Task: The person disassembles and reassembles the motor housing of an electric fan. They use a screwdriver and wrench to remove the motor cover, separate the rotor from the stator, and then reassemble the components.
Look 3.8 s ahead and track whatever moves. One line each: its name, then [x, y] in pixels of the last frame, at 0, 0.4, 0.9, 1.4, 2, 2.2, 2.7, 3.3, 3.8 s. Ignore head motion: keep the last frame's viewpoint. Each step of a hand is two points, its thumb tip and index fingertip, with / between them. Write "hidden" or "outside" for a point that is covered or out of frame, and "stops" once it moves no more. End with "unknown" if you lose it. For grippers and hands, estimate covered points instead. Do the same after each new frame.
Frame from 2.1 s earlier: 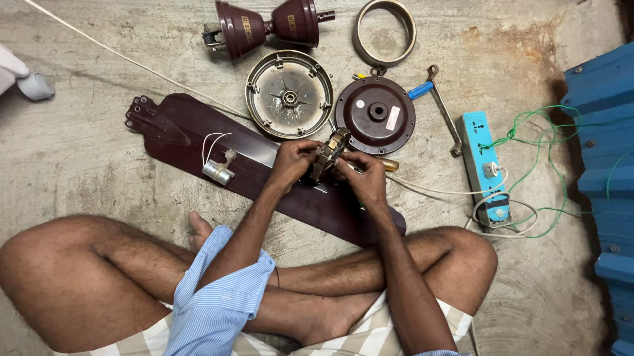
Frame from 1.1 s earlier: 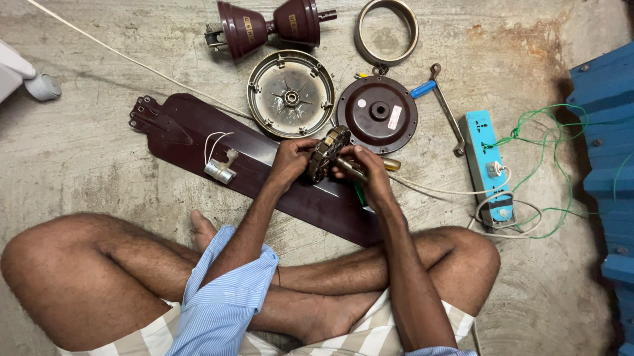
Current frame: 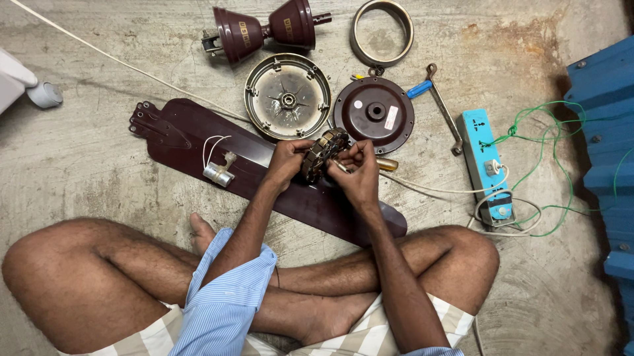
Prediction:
right hand: [332, 162]/[349, 152] [329, 165]/[340, 150] [331, 162]/[337, 156] stops

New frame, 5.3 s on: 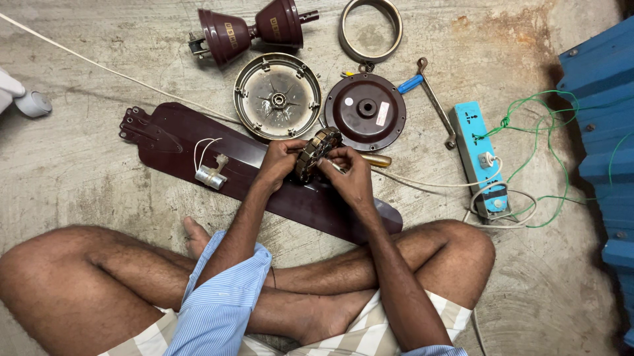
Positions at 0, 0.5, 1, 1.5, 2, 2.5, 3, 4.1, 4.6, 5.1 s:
left hand: [307, 157]/[311, 145] [305, 158]/[311, 145] [305, 158]/[310, 145] [307, 157]/[311, 145] [305, 158]/[312, 146] [306, 157]/[312, 146] [303, 158]/[311, 145] [353, 189]/[322, 162] [347, 183]/[322, 160] [325, 175]/[316, 150]
right hand: [320, 163]/[330, 156] [319, 168]/[331, 155] [320, 169]/[332, 155] [318, 167]/[330, 155] [319, 168]/[331, 157] [320, 169]/[331, 158] [319, 177]/[331, 157] [354, 152]/[332, 157] [356, 154]/[336, 156] [333, 150]/[331, 153]

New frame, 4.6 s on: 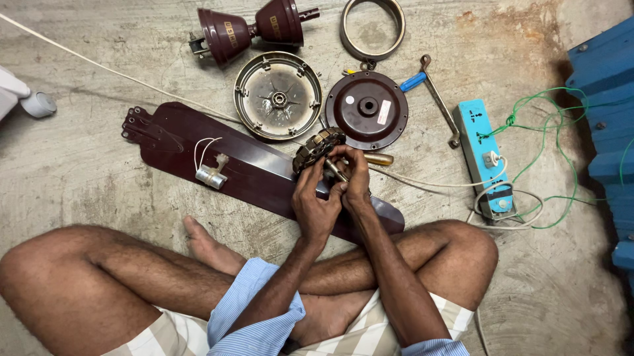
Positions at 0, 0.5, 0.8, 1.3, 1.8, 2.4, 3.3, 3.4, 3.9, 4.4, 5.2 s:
fan stator with copper windings and shaft: [319, 151] [318, 145] [323, 152] [325, 150] [327, 141] [320, 151] [307, 160] [305, 160] [306, 161] [309, 165] [302, 164]
left hand: [346, 181]/[321, 158] [324, 173]/[316, 148] [313, 138]/[306, 111] [327, 120]/[342, 128] [324, 119]/[338, 124] [315, 115]/[332, 119] [317, 162]/[315, 132] [315, 161]/[313, 131] [313, 170]/[315, 139] [315, 179]/[318, 144] [307, 179]/[314, 143]
right hand: [356, 152]/[336, 154] [332, 147]/[330, 150] [320, 160]/[328, 154] [321, 159]/[328, 156] [320, 152]/[325, 150] [316, 161]/[324, 144] [321, 166]/[323, 148] [319, 167]/[320, 150] [320, 174]/[322, 154] [316, 171]/[319, 156] [310, 174]/[315, 155]

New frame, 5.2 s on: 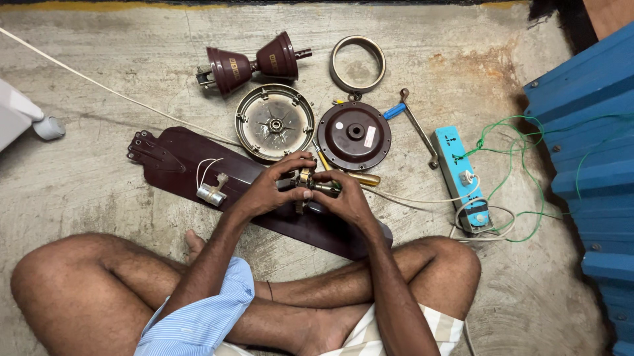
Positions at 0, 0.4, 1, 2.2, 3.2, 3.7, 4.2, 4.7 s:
left hand: [309, 198]/[314, 167] [307, 195]/[312, 165] [302, 192]/[308, 165] [302, 194]/[308, 166] [314, 164]/[317, 158] [315, 165]/[317, 158] stops

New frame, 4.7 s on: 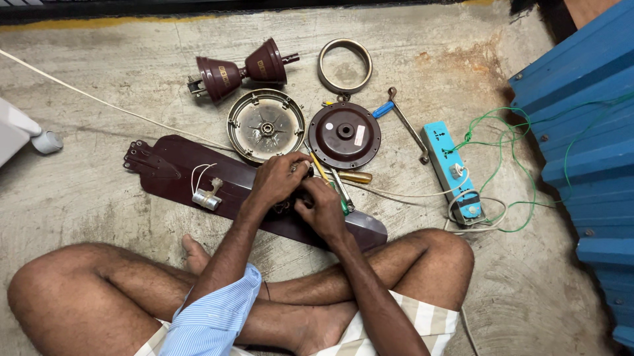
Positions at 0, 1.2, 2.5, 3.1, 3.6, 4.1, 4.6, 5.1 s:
fan stator with copper windings and shaft: [295, 192] [305, 192] [305, 189] [302, 204] [300, 202] [317, 180] [355, 165] [301, 179]
left hand: [305, 167]/[308, 162] [309, 164]/[319, 168] [292, 164]/[299, 159] [292, 206]/[296, 195] [295, 201]/[296, 191] [265, 181]/[265, 166] [281, 177]/[278, 161] [295, 186]/[285, 168]
right hand: [299, 202]/[301, 186] [316, 187]/[305, 191] [321, 186]/[319, 214] [322, 201]/[308, 204] [320, 205]/[306, 212] [322, 189]/[328, 203] [365, 173]/[358, 192] [323, 179]/[305, 200]

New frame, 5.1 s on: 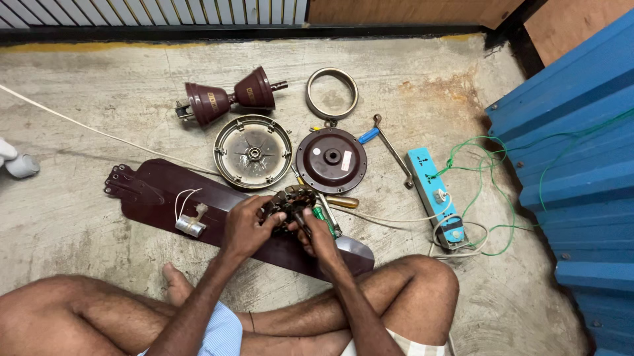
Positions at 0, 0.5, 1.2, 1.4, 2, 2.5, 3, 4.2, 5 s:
maroon round motor cover: [331, 160] [331, 160] [331, 160] [331, 160] [344, 159] [347, 165] [310, 185] [235, 225] [238, 219]
silver ring spanner: [328, 211] [328, 209] [329, 206] [339, 210] [396, 167] [418, 159] [271, 181] [235, 278] [198, 244]
left hand: [283, 217]/[273, 198] [271, 210]/[262, 214] [267, 215]/[252, 206] [261, 201]/[257, 191] [363, 180]/[348, 150] [349, 165]/[340, 146] [263, 185]/[284, 195] [136, 218]/[193, 200] [156, 224]/[203, 212]
right hand: [311, 210]/[293, 230] [342, 189]/[311, 210] [332, 224]/[336, 222] [353, 224]/[356, 228] [383, 179]/[383, 191] [381, 175]/[395, 178] [271, 228]/[281, 210] [244, 264]/[261, 272] [193, 266]/[207, 218]

